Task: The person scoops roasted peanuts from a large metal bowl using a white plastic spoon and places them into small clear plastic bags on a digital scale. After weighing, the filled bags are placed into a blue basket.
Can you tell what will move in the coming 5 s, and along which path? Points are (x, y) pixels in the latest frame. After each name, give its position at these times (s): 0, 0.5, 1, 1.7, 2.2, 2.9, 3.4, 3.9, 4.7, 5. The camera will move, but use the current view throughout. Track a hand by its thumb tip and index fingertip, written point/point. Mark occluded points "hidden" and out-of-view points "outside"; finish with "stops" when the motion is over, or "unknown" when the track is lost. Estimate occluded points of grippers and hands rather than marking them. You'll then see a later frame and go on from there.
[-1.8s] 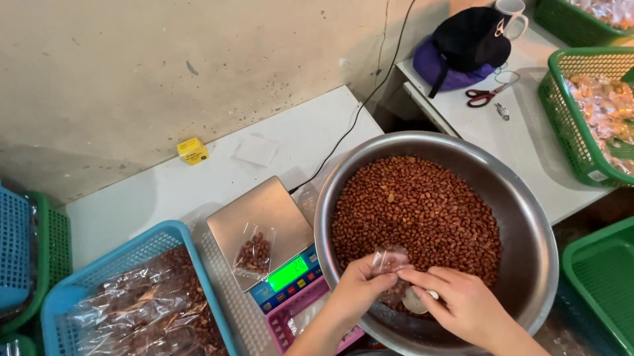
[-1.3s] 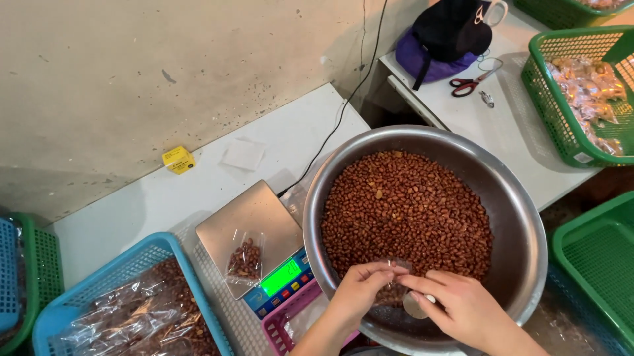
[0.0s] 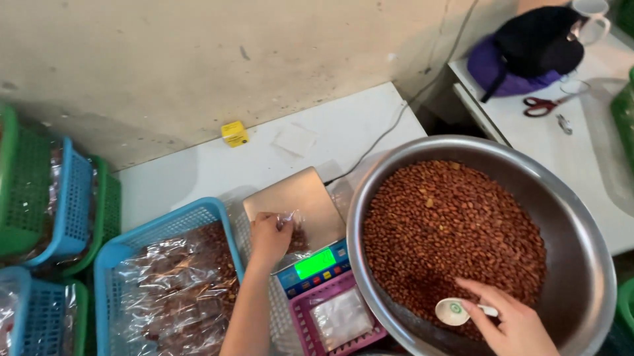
white plastic spoon: (464, 311) (446, 311) (446, 310) (456, 308) (458, 319) (458, 307) (453, 283) (449, 264) (414, 256) (434, 264)
small clear bag of peanuts: (293, 233) (302, 239) (302, 239) (302, 239) (302, 239) (293, 231) (160, 299) outside hidden hidden
small clear bag of peanuts: (289, 247) (276, 225) (288, 212) (432, 292) (434, 300) (303, 238) (293, 242) stops
left hand: (289, 220)/(289, 220) (266, 216)/(262, 212) (280, 196)/(275, 197) (435, 286)/(443, 270) (436, 270)/(453, 285) (291, 229)/(301, 233) (139, 315)/(151, 301) (157, 344)/outside (332, 309)/(334, 301) (334, 293)/(333, 292)
right hand: (467, 307)/(458, 282) (448, 306)/(441, 283) (447, 304)/(440, 284) (456, 307)/(438, 275) (456, 313)/(443, 278) (464, 302)/(461, 267) unknown

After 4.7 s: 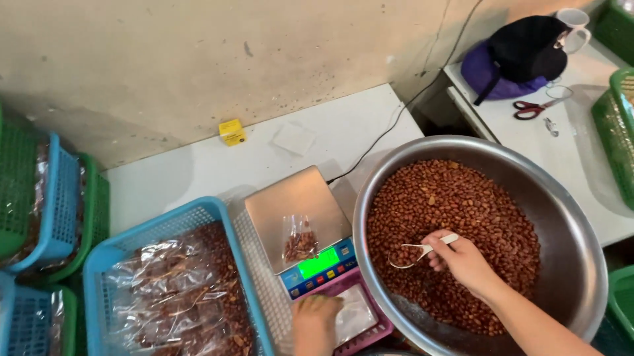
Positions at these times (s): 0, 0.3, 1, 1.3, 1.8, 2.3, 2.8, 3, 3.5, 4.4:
white plastic spoon: (421, 250) (443, 257) (494, 254) (475, 259) (465, 266) (458, 270) (415, 251) (407, 240) (459, 253) (447, 249)
small clear bag of peanuts: (299, 241) (299, 241) (299, 241) (293, 228) (172, 336) (177, 353) hidden hidden hidden hidden
small clear bag of peanuts: hidden (342, 300) (424, 265) (307, 236) (301, 230) (301, 230) (301, 230) (301, 230) (301, 230) (297, 224)
small clear bag of peanuts: hidden hidden hidden hidden hidden hidden hidden hidden (383, 273) (311, 233)
left hand: (340, 307)/(342, 298) (345, 290)/(343, 289) (424, 264)/(422, 252) (299, 224)/(296, 220) (172, 345)/(173, 328) (208, 320)/(195, 318) (343, 304)/(341, 296) (343, 307)/(346, 296) (382, 277)/(377, 264) (303, 219)/(306, 225)
right hand: (431, 239)/(421, 247) (455, 247)/(443, 255) (501, 277)/(494, 268) (488, 267)/(483, 263) unknown

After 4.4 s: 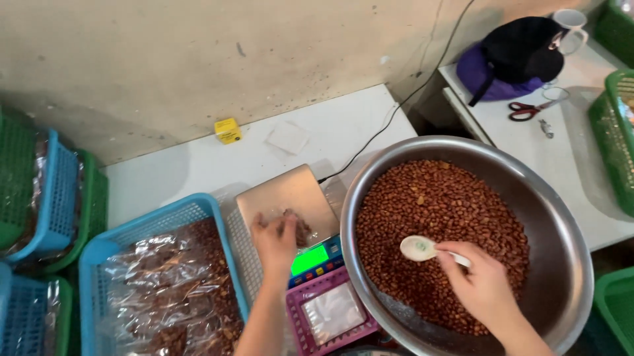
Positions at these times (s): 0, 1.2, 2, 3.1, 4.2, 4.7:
white plastic spoon: (433, 251) (474, 246) (431, 258) (463, 251) (453, 235) (442, 241)
small clear bag of peanuts: (287, 223) (392, 267) (290, 224) (286, 239) (250, 222) outside
small clear bag of peanuts: (301, 232) (284, 233) (276, 219) (376, 255) (284, 237) (284, 237)
left hand: (292, 218)/(296, 224) (403, 289)/(392, 245) (280, 208)/(285, 214) (384, 278)/(375, 234) (256, 219)/(252, 210) outside
right hand: (441, 258)/(438, 250) (493, 246)/(479, 244) (440, 272)/(432, 260) (480, 257)/(468, 249) (477, 245)/(465, 227) unknown

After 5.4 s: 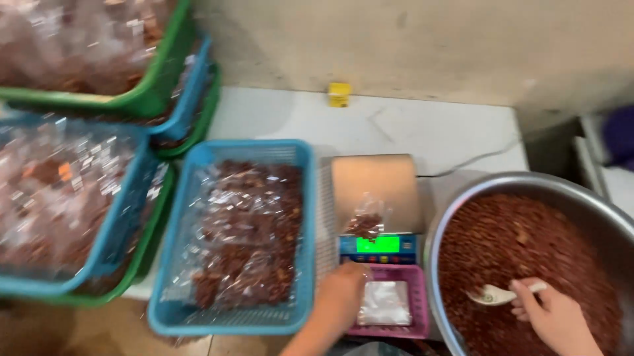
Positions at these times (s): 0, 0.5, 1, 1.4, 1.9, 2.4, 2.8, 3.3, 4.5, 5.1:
white plastic spoon: (503, 294) (492, 263) (520, 288) (534, 296) (587, 294) (522, 281) (514, 290) (489, 295) (531, 297) (532, 294)
small clear bag of peanuts: (367, 221) (367, 221) (367, 221) (367, 221) (367, 221) (266, 217) (213, 276) hidden hidden hidden
small clear bag of peanuts: hidden hidden (407, 267) (484, 292) (378, 216) (368, 211) stops
small clear bag of peanuts: hidden hidden hidden hidden hidden hidden hidden hidden (501, 294) (382, 210)
left hand: (360, 283)/(360, 283) (390, 295)/(390, 285) (419, 269)/(412, 268) (488, 293)/(492, 283) (386, 205)/(385, 210) (247, 233)/(266, 214) (237, 275)/(206, 272) (382, 287)/(384, 278) (504, 300)/(506, 276) (380, 196)/(376, 199)
right hand: (514, 288)/(517, 302) (497, 255)/(483, 261) (550, 285)/(527, 286) (539, 304)/(525, 291) (607, 313)/(598, 303) (541, 292)/(539, 279) (523, 285)/(522, 285) (497, 276)/(499, 295) (540, 308)/(525, 301) (548, 308)/(542, 296)

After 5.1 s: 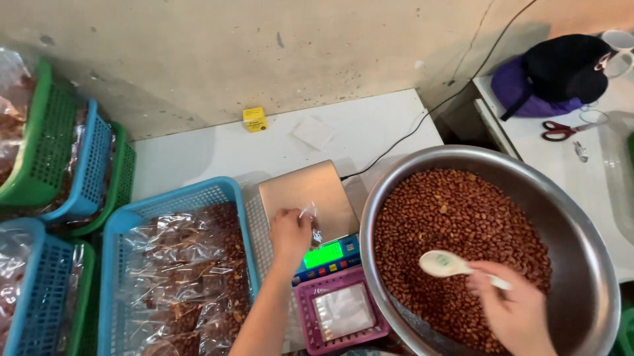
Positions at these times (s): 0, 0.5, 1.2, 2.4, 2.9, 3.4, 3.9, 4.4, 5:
white plastic spoon: (461, 268) (415, 282) (483, 269) hidden (453, 260) (436, 287) (431, 253) (460, 267) (486, 258)
small clear bag of peanuts: (303, 227) (321, 209) (426, 284) (303, 227) (303, 227) (303, 227) (303, 227) (303, 227) (303, 221)
small clear bag of peanuts: (313, 227) (315, 230) (315, 230) (165, 332) outside hidden hidden hidden hidden
small clear bag of peanuts: hidden hidden hidden hidden hidden hidden (335, 303) (408, 281) (316, 231)
left hand: (309, 214)/(308, 217) (310, 211)/(305, 197) (426, 307)/(425, 261) (180, 334)/(179, 322) outside (344, 307)/(339, 294) (334, 296)/(332, 295) (398, 283)/(389, 284) (319, 218)/(319, 223)
right hand: (475, 278)/(470, 268) (425, 277)/(418, 280) (498, 292)/(484, 277) unknown

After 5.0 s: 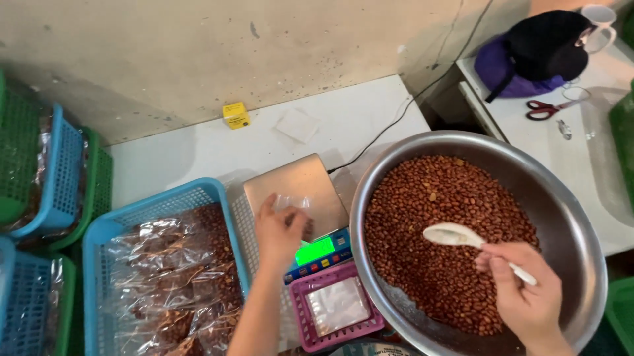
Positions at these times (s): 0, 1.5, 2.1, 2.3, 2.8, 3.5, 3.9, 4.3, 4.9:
white plastic spoon: (475, 243) (453, 307) (459, 304) (459, 311) (460, 301) (454, 296) (441, 279) (454, 266) (412, 264)
small clear bag of peanuts: (291, 216) (425, 285) (427, 285) (426, 287) (393, 268) (300, 228) stops
small clear bag of peanuts: (303, 226) (298, 236) (298, 236) (298, 236) (298, 236) (169, 259) (171, 338) (167, 321) hidden
left hand: (306, 213)/(307, 217) (429, 282)/(445, 275) (433, 279)/(447, 278) (436, 267)/(445, 282) (397, 260)/(403, 264) (180, 245)/(180, 244) (178, 342)/(181, 333) (194, 313)/(171, 313) (337, 307)/(332, 288)
right hand: (492, 259)/(482, 251) (452, 303)/(434, 283) (459, 300)/(447, 272) (458, 304)/(445, 274) (466, 300)/(457, 265) (456, 287)/(452, 260) (440, 276)/(439, 264) (454, 265)/(467, 271) (418, 240)/(417, 258)

